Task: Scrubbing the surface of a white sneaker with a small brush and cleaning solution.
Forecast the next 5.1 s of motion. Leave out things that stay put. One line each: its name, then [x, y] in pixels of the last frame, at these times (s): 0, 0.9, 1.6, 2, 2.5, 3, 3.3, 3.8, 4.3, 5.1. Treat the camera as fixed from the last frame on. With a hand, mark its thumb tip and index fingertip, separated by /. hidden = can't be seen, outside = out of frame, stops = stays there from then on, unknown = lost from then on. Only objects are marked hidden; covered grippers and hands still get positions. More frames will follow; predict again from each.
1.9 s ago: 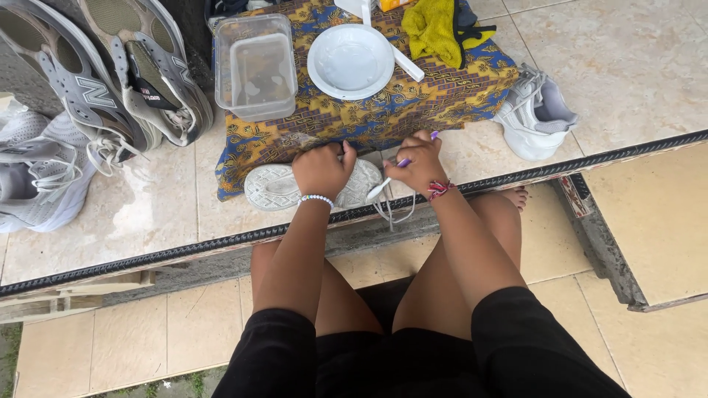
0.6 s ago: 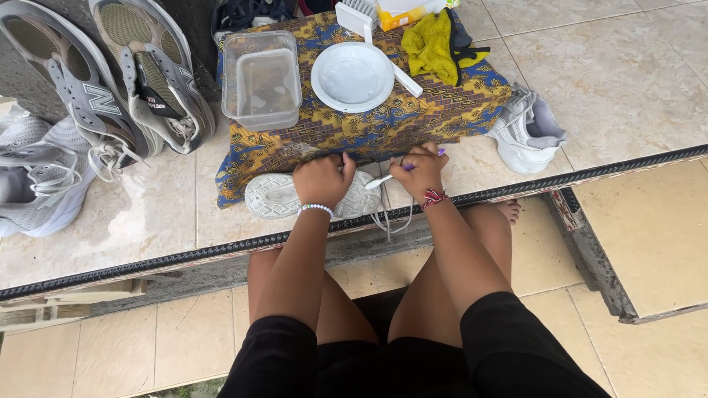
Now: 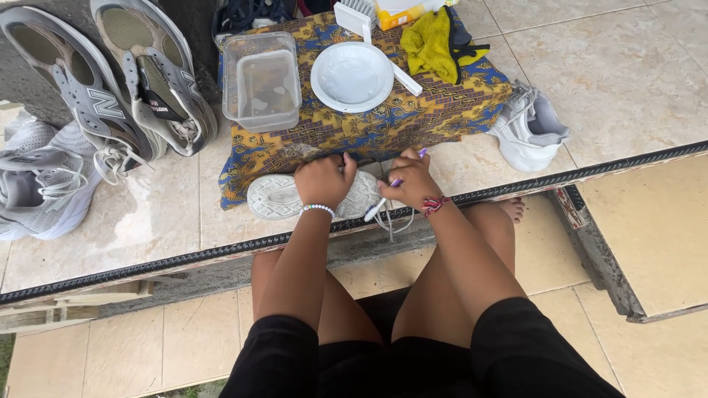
purple and white toothbrush: [396, 185] [399, 179] [414, 167] [404, 174] [416, 161] [388, 189] [404, 172] [394, 176] [407, 164] [395, 168]
right hand: [379, 183]/[394, 187] [390, 171]/[397, 183] [409, 157]/[414, 172] [395, 164]/[404, 179] [403, 148]/[415, 166] [372, 172]/[389, 191] [392, 159]/[403, 177] [385, 165]/[395, 183] [393, 154]/[406, 168] [380, 157]/[394, 171]

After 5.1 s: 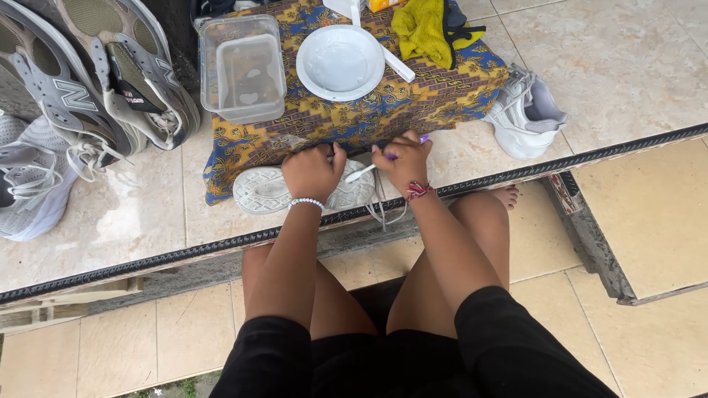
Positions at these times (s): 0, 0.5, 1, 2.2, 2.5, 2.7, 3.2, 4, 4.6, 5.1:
purple and white toothbrush: [387, 159] [384, 176] [400, 158] [384, 165] [386, 171] [399, 157] [400, 160] [385, 173] [390, 171] [392, 171]
right hand: [371, 148]/[386, 162] [366, 170]/[384, 179] [388, 150]/[401, 160] [363, 155]/[379, 168] [365, 165]/[381, 174] [387, 146]/[400, 160] [391, 150]/[402, 163] [371, 160]/[383, 175] [375, 164]/[389, 172] [379, 165]/[390, 175]

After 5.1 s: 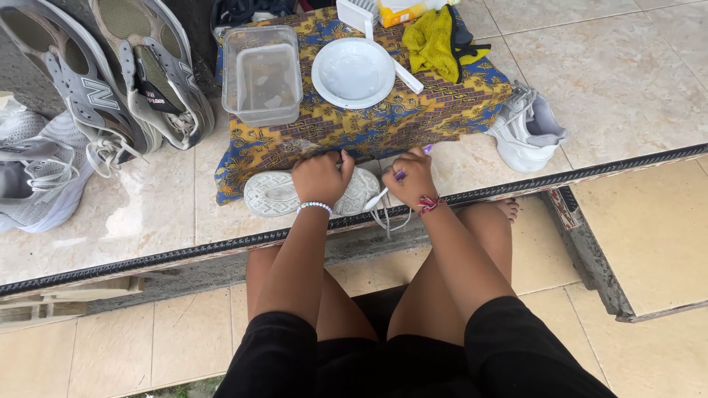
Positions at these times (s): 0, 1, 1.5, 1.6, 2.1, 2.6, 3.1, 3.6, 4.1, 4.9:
purple and white toothbrush: [398, 178] [396, 183] [410, 170] [400, 179] [414, 174] [397, 187] [406, 183] [403, 178] [408, 166] [405, 171]
right hand: [386, 171]/[397, 181] [380, 174]/[393, 190] [402, 147]/[404, 172] [388, 161]/[396, 184] [400, 161]/[408, 177] [382, 170]/[393, 184] [396, 159]/[401, 175] [394, 154]/[398, 173] [406, 141]/[406, 161] [405, 145]/[405, 165]

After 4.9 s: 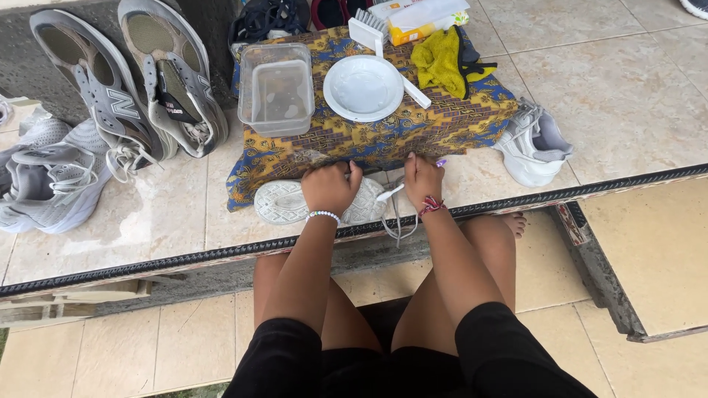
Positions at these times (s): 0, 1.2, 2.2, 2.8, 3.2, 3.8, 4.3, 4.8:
purple and white toothbrush: [412, 181] [408, 187] [407, 186] [410, 187] [418, 187] [420, 179] [431, 178] [393, 197]
right hand: [412, 156]/[412, 175] [402, 162]/[403, 183] [395, 165]/[402, 183] [402, 164]/[407, 182] [407, 163]/[412, 181] [418, 156]/[421, 176] [432, 155]/[429, 176] [383, 175]/[389, 194]

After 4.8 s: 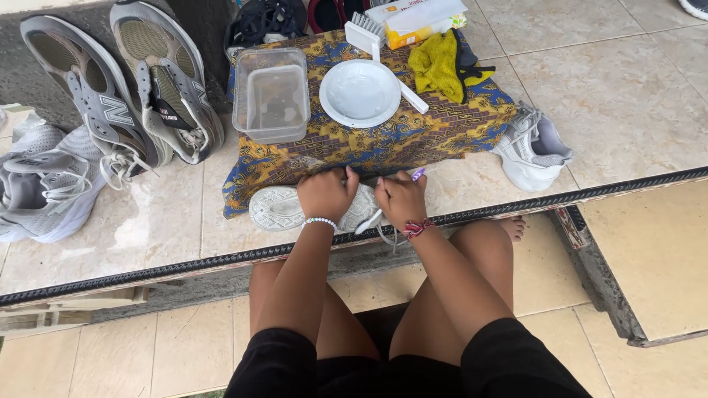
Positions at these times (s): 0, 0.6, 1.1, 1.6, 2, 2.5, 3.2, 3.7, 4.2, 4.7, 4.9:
white sneaker: [315, 208] [315, 209] [324, 208] [332, 209] stops
purple and white toothbrush: [389, 202] [385, 206] [418, 183] [413, 182] [416, 180] [404, 187] [421, 179] [397, 196] [417, 177] [399, 191] [399, 198]
left hand: [348, 173]/[341, 185] [345, 173]/[340, 186] [351, 169]/[346, 181] [359, 168]/[352, 181] [361, 165]/[353, 179] [360, 167]/[353, 180] [359, 167]/[354, 179] [359, 167]/[353, 179] [359, 167]/[354, 180] [365, 172]/[356, 183] [368, 170]/[359, 179]
right hand: [379, 180]/[385, 199] [372, 186]/[379, 204] [416, 159]/[415, 177] [413, 157]/[410, 176] [415, 157]/[412, 176] [390, 170]/[399, 185] [420, 158]/[418, 175] [384, 172]/[390, 192] [420, 153]/[416, 173] [388, 169]/[396, 189] [384, 176]/[395, 195]

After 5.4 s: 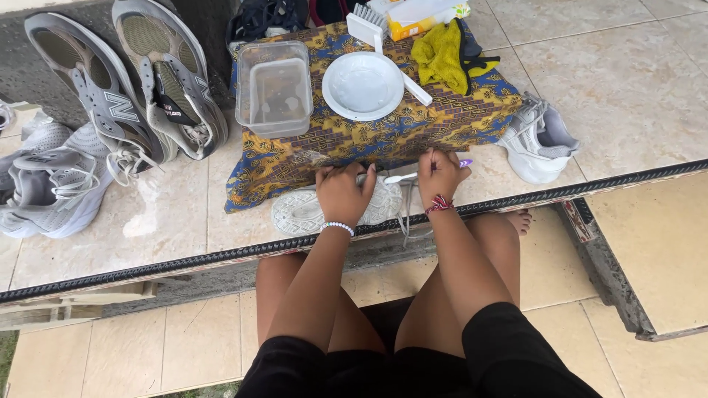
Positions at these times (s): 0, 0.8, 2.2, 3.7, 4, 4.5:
white sneaker: [337, 208] [337, 206] [332, 202] [393, 184] [392, 182] [385, 177]
purple and white toothbrush: [428, 171] [397, 192] [418, 178] [395, 184] [395, 186] [413, 166]
left hand: [372, 167]/[362, 175] [370, 169]/[361, 176] [357, 197]/[341, 166] [377, 221]/[353, 175] [375, 214]/[354, 175] [372, 210]/[353, 172]
right hand: [428, 150]/[427, 170] [383, 172]/[392, 194] [414, 156]/[417, 179] [380, 166]/[391, 185] [383, 165]/[391, 187] [401, 147]/[409, 166]

